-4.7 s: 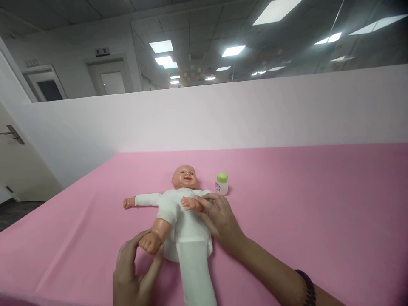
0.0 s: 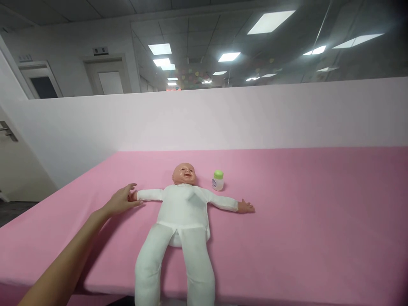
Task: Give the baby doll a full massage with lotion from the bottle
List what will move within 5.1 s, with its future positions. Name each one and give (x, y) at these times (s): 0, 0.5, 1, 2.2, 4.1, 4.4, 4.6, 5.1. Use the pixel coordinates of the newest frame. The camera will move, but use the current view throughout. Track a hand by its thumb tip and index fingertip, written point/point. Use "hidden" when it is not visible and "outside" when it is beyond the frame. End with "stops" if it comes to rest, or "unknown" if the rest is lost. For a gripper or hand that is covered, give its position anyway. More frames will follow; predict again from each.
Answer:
left hand: (142, 202)/(137, 186) (138, 188)/(135, 184) (169, 182)/(168, 174) (144, 183)/(144, 183) (145, 180)/(141, 182) (144, 188)/(138, 188) (144, 188)/(139, 188) (164, 189)/(164, 179)

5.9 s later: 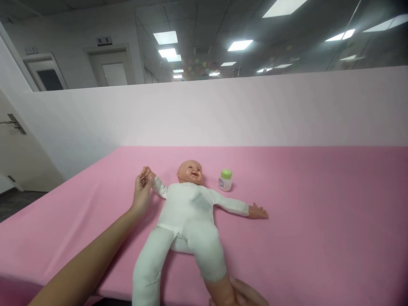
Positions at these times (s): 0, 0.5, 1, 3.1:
left hand: (153, 177)/(150, 173) (147, 186)/(144, 185) (170, 195)/(174, 183) (172, 192)/(172, 181)

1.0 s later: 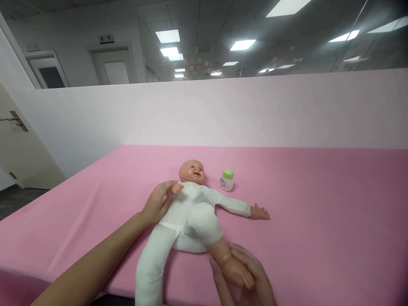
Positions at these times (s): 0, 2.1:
right hand: (215, 258)/(230, 246) (202, 248)/(218, 234)

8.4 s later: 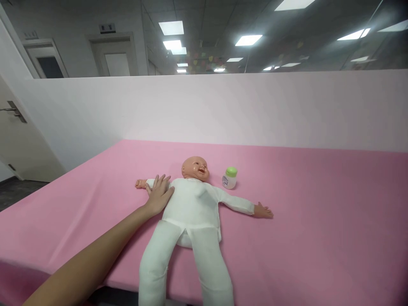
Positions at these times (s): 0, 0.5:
left hand: (172, 187)/(172, 178) (185, 195)/(185, 180)

